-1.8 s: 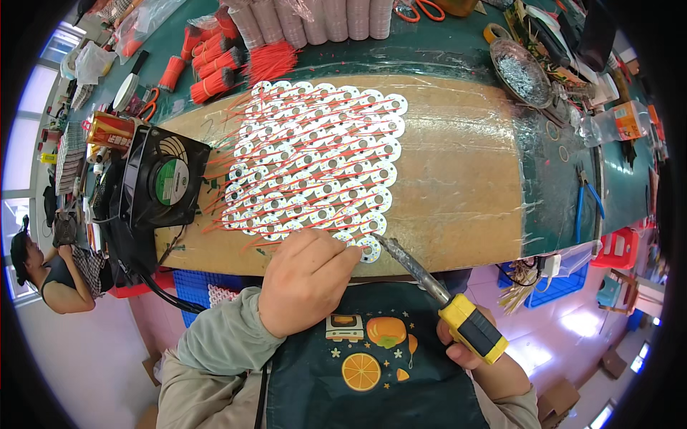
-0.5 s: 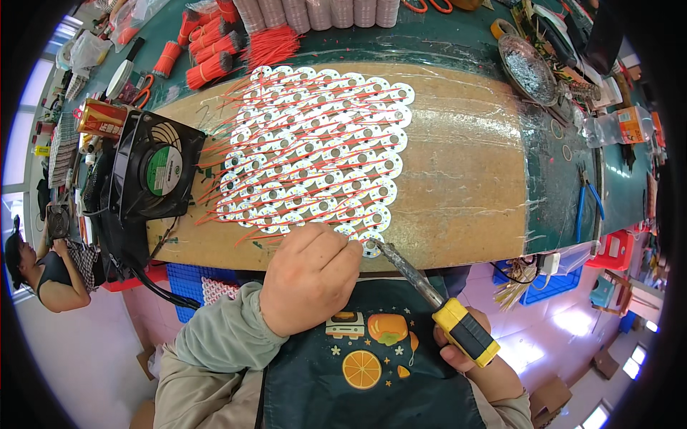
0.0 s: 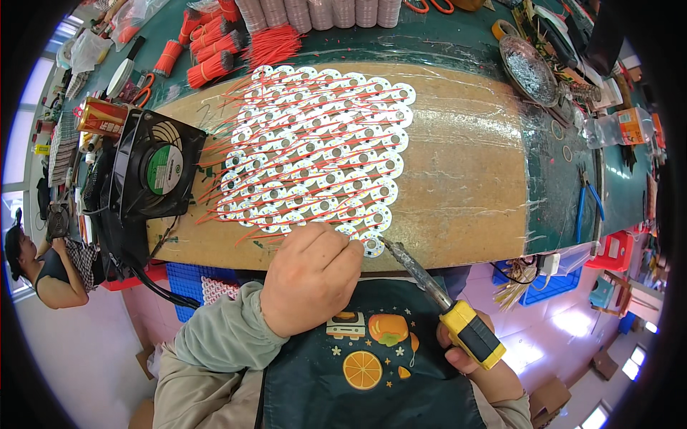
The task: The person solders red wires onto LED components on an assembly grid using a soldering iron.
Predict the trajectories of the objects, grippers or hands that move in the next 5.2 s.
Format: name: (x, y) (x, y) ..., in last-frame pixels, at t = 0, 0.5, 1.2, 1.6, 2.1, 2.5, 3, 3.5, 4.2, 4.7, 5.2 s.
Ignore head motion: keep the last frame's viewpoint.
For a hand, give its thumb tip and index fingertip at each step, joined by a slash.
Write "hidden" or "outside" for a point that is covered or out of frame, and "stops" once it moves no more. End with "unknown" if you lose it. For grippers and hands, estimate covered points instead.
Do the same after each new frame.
yellow soldering gun: (457, 315) (461, 321) (455, 325) (455, 324) (454, 324) (463, 323) (564, 250) (592, 139) (562, 114) stops
left hand: (349, 260)/(355, 251) (316, 267)/(330, 254) (349, 272)/(367, 260) (352, 276)/(365, 257) (351, 270)/(367, 256) unknown
right hand: (438, 357)/(445, 332) (441, 360)/(443, 328) (435, 363)/(440, 329) (439, 359)/(451, 346) (439, 359)/(450, 346) (440, 363)/(444, 335) (526, 300)/(534, 250) (588, 157)/(563, 140) (560, 121)/(540, 131) (558, 185)/(553, 172) (539, 254)/(567, 222)

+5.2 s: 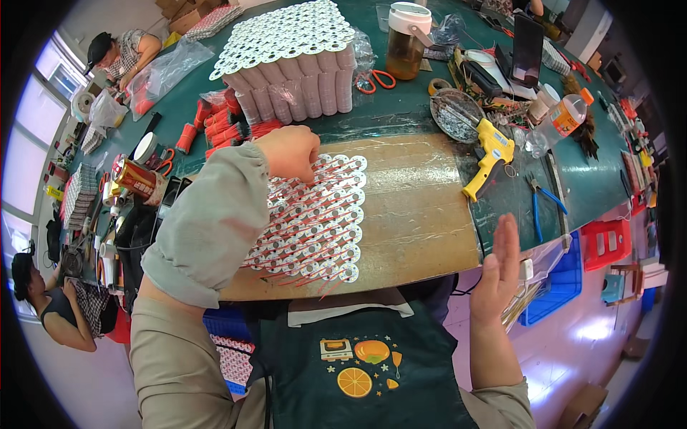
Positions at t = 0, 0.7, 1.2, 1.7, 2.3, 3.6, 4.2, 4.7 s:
white LED panel with red wires: (310, 219) (319, 206) (316, 51) (230, 314) (225, 367) (244, 363) stops
single loose red wire: hidden hidden hidden (336, 247) (336, 247) (333, 252) (293, 163) hidden
left hand: (308, 182)/(310, 157) (317, 172)/(319, 141) (231, 41)/(242, 22) unknown
right hand: (491, 256)/(512, 224) (449, 232)/(419, 216) (445, 230)/(422, 220) (354, 254)/(343, 241) (345, 237)/(334, 232) (349, 248)/(350, 239) (299, 172)/(297, 167) (274, 95)/(262, 75)

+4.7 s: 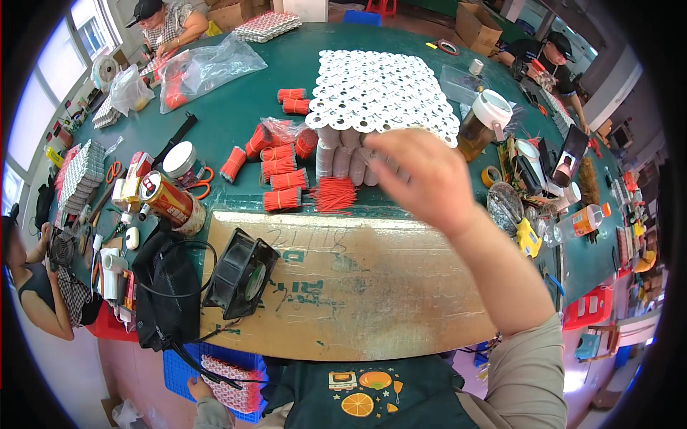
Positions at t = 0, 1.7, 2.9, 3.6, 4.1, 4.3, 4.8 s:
yellow soldering gun: (527, 237) (527, 237) (527, 237) (527, 237) (526, 238) (531, 239) (530, 261)
white LED panel: hidden (413, 301) (400, 297) stops
left hand: (198, 375)/(191, 375) (416, 256)/(413, 242) (398, 285)/(407, 257) (333, 203)/(332, 190) (331, 201)/(327, 198) stops
right hand: (379, 170)/(374, 146) outside (511, 296)/(514, 281) (525, 273)/(523, 270) (523, 259)/(517, 263) (527, 261)/(522, 262) (526, 287)/(514, 277)

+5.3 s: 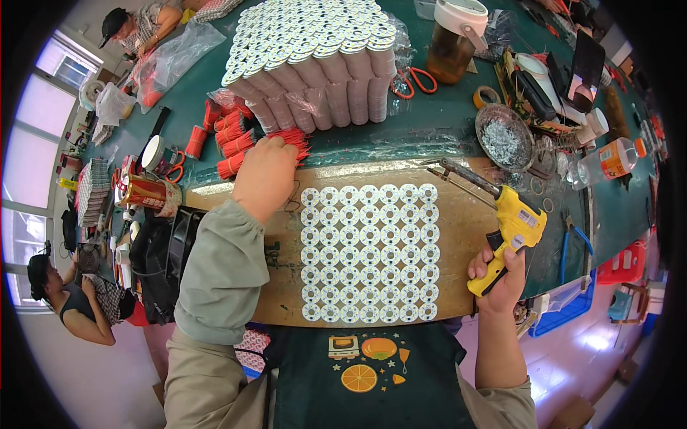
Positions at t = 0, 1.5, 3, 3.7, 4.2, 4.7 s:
yellow soldering gun: (515, 212) (512, 212) (494, 211) (369, 220) (366, 218) (361, 217)
small bunch of red wires: (294, 149) (303, 137) (312, 204) stops
left hand: (289, 165)/(290, 160) (281, 155)/(280, 154) (304, 211)/(305, 202) (301, 217)/(303, 202) stops
right hand: (510, 250)/(505, 234) (503, 248)/(499, 231) (504, 262)/(487, 231) (398, 296)/(400, 270) (395, 291)/(402, 258) (393, 289)/(403, 267)

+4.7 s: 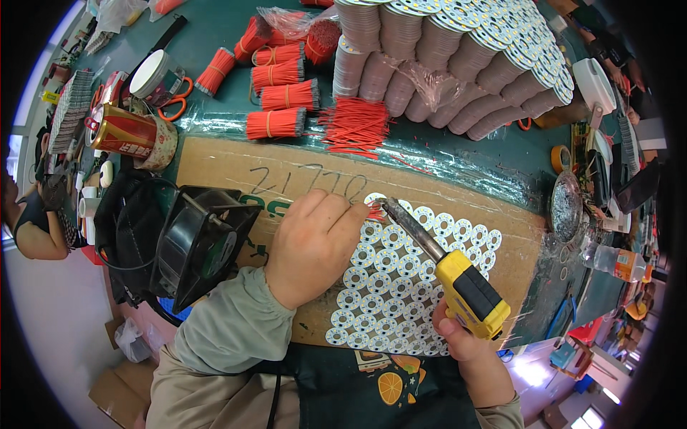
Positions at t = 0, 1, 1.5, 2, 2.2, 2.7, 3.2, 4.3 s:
yellow soldering gun: (457, 271) (460, 291) (455, 289) (454, 287) (463, 286) (456, 305) (445, 303) (444, 302)
small bunch of red wires: (374, 212) (374, 221) (373, 223) (373, 223) (373, 223) (369, 237) (365, 238) hidden
left hand: (351, 223)/(364, 208) (350, 238)/(364, 215) (352, 238)/(364, 215) unknown
right hand: (432, 327)/(439, 300) (435, 344)/(437, 327) (426, 342)/(433, 311) (430, 341)/(435, 312) (435, 341)/(437, 304) (431, 355)/(432, 341) (420, 350)/(425, 345) (418, 351)/(422, 346)

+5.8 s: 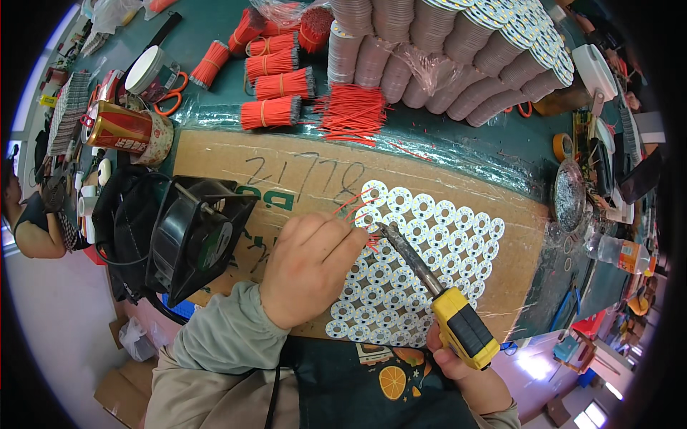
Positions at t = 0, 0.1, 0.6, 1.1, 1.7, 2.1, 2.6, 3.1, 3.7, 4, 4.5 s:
yellow soldering gun: (452, 306) (451, 306) (447, 306) (450, 303) (461, 307) (451, 318) (440, 315) (438, 315) (454, 317) (455, 319) (449, 319)
small bunch of red wires: (371, 242) (371, 243) (372, 241) (372, 242) (372, 242) (362, 257) (359, 254) (358, 253) (357, 257) stops
left hand: (341, 251)/(363, 234) (341, 251)/(362, 234) (342, 249)/(363, 233) (344, 248)/(363, 232) (346, 248)/(363, 232) (333, 263)/(352, 248) (333, 261)/(350, 246) (332, 260)/(348, 246) (333, 259)/(347, 247) (332, 272)/(352, 255) (333, 271)/(350, 256)
right hand: (422, 353)/(432, 351) (421, 352)/(432, 351) (423, 352)/(429, 344) (423, 352)/(432, 348) (431, 353)/(434, 347) (426, 364)/(431, 355) (418, 365)/(416, 335) (416, 364)/(414, 339) (424, 365)/(433, 359) (426, 365)/(434, 360) (423, 367)/(426, 355)

